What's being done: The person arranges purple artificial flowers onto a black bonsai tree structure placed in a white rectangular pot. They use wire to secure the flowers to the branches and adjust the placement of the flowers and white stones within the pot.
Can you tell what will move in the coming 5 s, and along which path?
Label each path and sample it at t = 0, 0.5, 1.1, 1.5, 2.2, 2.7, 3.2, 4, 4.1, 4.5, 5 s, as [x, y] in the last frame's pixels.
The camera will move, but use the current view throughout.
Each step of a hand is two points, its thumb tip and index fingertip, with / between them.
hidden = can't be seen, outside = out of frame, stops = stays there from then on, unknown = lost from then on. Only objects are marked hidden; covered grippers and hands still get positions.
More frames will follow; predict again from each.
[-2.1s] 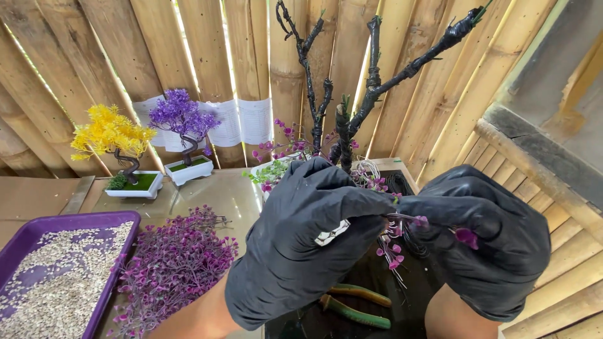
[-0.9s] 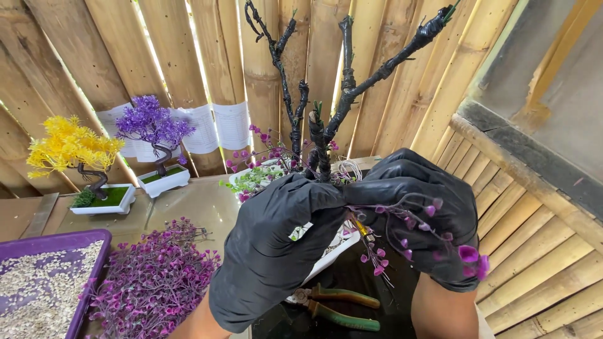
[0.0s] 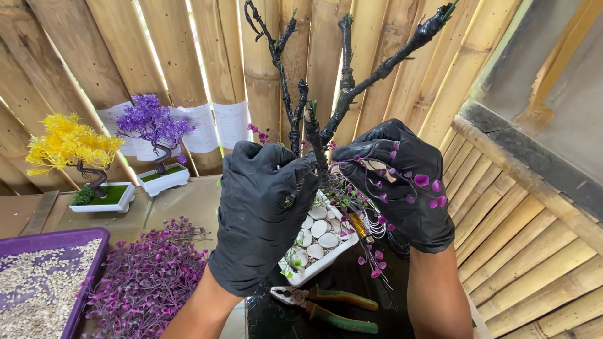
purple flower sprig: [398, 176] [394, 178] [397, 179] [395, 180] [392, 184] [387, 187] [391, 185] [390, 182] [390, 182] [386, 188] [388, 187]
left hand: [310, 171]/[312, 159] [312, 173]/[312, 157] [313, 173]/[310, 164] [313, 171]/[314, 156] [311, 168]/[312, 161] [317, 171]/[314, 165] [313, 170]/[316, 161] [321, 169]/[311, 163] [319, 171]/[312, 167] [320, 170]/[313, 162] [314, 165]/[325, 147]
right hand: [339, 163]/[340, 151] [339, 160]/[340, 153] [346, 157]/[344, 146] [344, 158]/[342, 152] [343, 160]/[343, 149] [332, 161]/[337, 152] [346, 158]/[340, 151] [345, 161]/[339, 162] [346, 161]/[340, 163] [335, 170]/[332, 159] [338, 165]/[338, 160]

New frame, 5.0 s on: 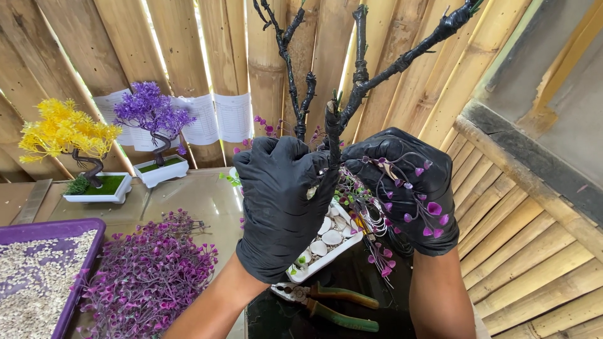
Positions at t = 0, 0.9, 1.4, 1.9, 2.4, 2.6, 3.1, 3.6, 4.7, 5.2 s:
black bonsai tree in white pot: [334, 164] [334, 163] [334, 164] [337, 163] [337, 163] [336, 164] [335, 164] [335, 166] [316, 184] [316, 184]
purple flower sprig: [405, 186] [396, 198] [381, 198] [361, 194] [411, 182] [406, 186] [405, 190] [296, 238] stops
left hand: [326, 161]/[338, 143] [323, 160]/[339, 146] [326, 169]/[334, 154] [329, 167]/[336, 149] [327, 165]/[331, 164] [326, 164]/[332, 157] [329, 166]/[332, 160] [321, 170]/[324, 154] [234, 160]/[233, 166] [293, 302]/[265, 288]
right hand: [352, 162]/[352, 157] [345, 166]/[348, 162] [342, 165]/[346, 162] [343, 163]/[349, 158] [369, 164]/[359, 160] [356, 165]/[350, 164] [365, 174]/[359, 160] [404, 146]/[385, 136] [490, 131]/[513, 108] [388, 122]/[382, 118]

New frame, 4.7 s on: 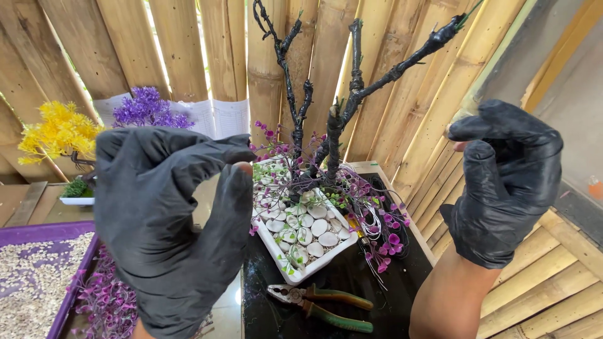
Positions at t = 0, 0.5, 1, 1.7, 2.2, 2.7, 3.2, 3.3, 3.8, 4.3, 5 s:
black bonsai tree in white pot: [316, 181] [316, 181] [307, 188] [302, 189] [292, 190] stops
purple flower sprig: hidden hidden hidden hidden hidden hidden hidden hidden [162, 209] [173, 208] [469, 251]
left hand: [246, 156]/[243, 162] [289, 301]/[261, 288] [301, 278]/[263, 229] [279, 277]/[253, 223] [262, 275]/[244, 228] [199, 267]/[200, 236] [196, 233]/[194, 233] [193, 229]/[191, 232] [131, 185]/[133, 182] [39, 191]/[18, 196] [368, 215]/[384, 199]
right hand: [476, 136]/[496, 116] [382, 127]/[377, 124] [334, 158]/[323, 153] [341, 169]/[338, 170] [322, 173]/[316, 167] [372, 147]/[367, 140] [484, 145]/[474, 140] [500, 170]/[478, 165] [456, 193]/[436, 188] [417, 201]/[412, 188] [403, 234]/[399, 174]

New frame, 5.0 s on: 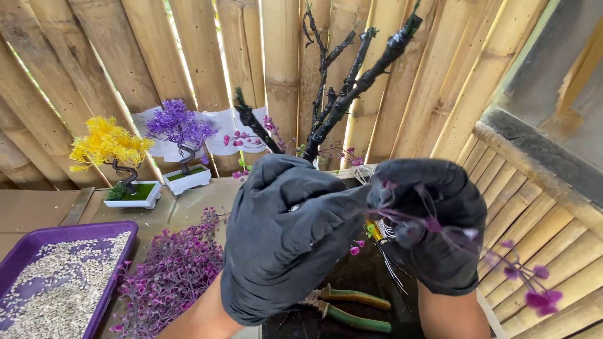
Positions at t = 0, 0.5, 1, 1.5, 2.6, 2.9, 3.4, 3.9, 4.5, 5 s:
black bonsai tree in white pot: [309, 153] [334, 178] [337, 185] [323, 178] [317, 172] [308, 176] [276, 182] [273, 182] stops
purple flower sprig: [457, 240] [423, 160] [401, 174] [404, 172] [369, 157] [394, 158] [405, 166] [342, 150] [334, 146] [331, 144]
left hand: [357, 206]/[366, 188] [319, 152]/[322, 148] [258, 144]/[260, 142] [266, 149]/[270, 146] [269, 153]/[262, 165] [269, 160]/[268, 154] [269, 156]/[268, 156] [263, 155]/[275, 151] stops
right hand: [394, 225]/[394, 168] [372, 195]/[378, 127] [357, 178]/[352, 162] [364, 162]/[358, 147] [330, 162]/[321, 156] [343, 160]/[336, 148] [353, 149]/[344, 147] [299, 138]/[287, 139] [292, 135]/[282, 137] [290, 132]/[278, 134]

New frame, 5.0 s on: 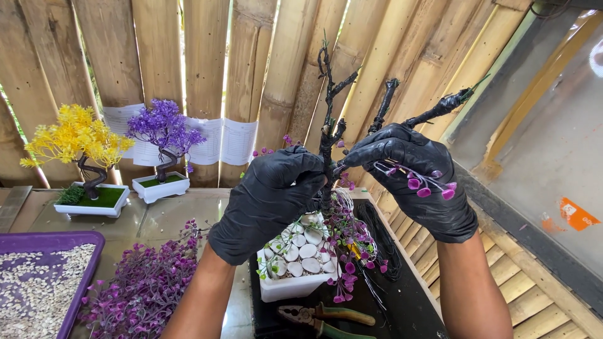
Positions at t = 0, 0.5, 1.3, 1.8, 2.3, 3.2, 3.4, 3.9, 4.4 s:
purple flower sprig: [409, 175] [401, 179] [399, 165] [403, 160] [393, 133] [396, 164] [394, 161] [395, 153] [390, 137]
left hand: [321, 173]/[330, 174] [319, 174]/[328, 175] [322, 174]/[327, 171] [323, 174]/[329, 173] [323, 174]/[329, 174] [322, 173]/[326, 173] [320, 173]/[323, 174] [321, 175]/[324, 172] [299, 174]/[285, 184]
right hand: [371, 161]/[351, 160] [366, 160]/[348, 161] [348, 161]/[340, 159] [344, 163]/[339, 160] [339, 162]/[345, 162] [336, 167]/[341, 156] [336, 168]/[337, 156] [339, 174]/[341, 154] [399, 177]/[419, 143]

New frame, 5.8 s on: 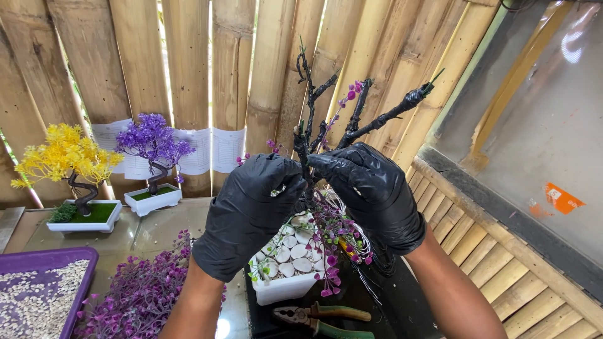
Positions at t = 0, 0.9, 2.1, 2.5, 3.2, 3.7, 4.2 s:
purple flower sprig: [337, 115] [343, 126] stops
purple flower sprig: hidden hidden hidden hidden [184, 246] [173, 301] [184, 302]
left hand: [298, 179]/[296, 178] [286, 177]/[275, 183] [201, 270]/[196, 278] [190, 244]/[196, 238] [182, 215]/[176, 218] [196, 301]/[193, 290] [180, 309]/[182, 296]
right hand: [329, 170]/[314, 158] [333, 178]/[321, 166] [213, 323]/[194, 307] [200, 335]/[194, 318] [217, 323]/[201, 312] [192, 293]/[189, 287] [228, 279]/[228, 276]

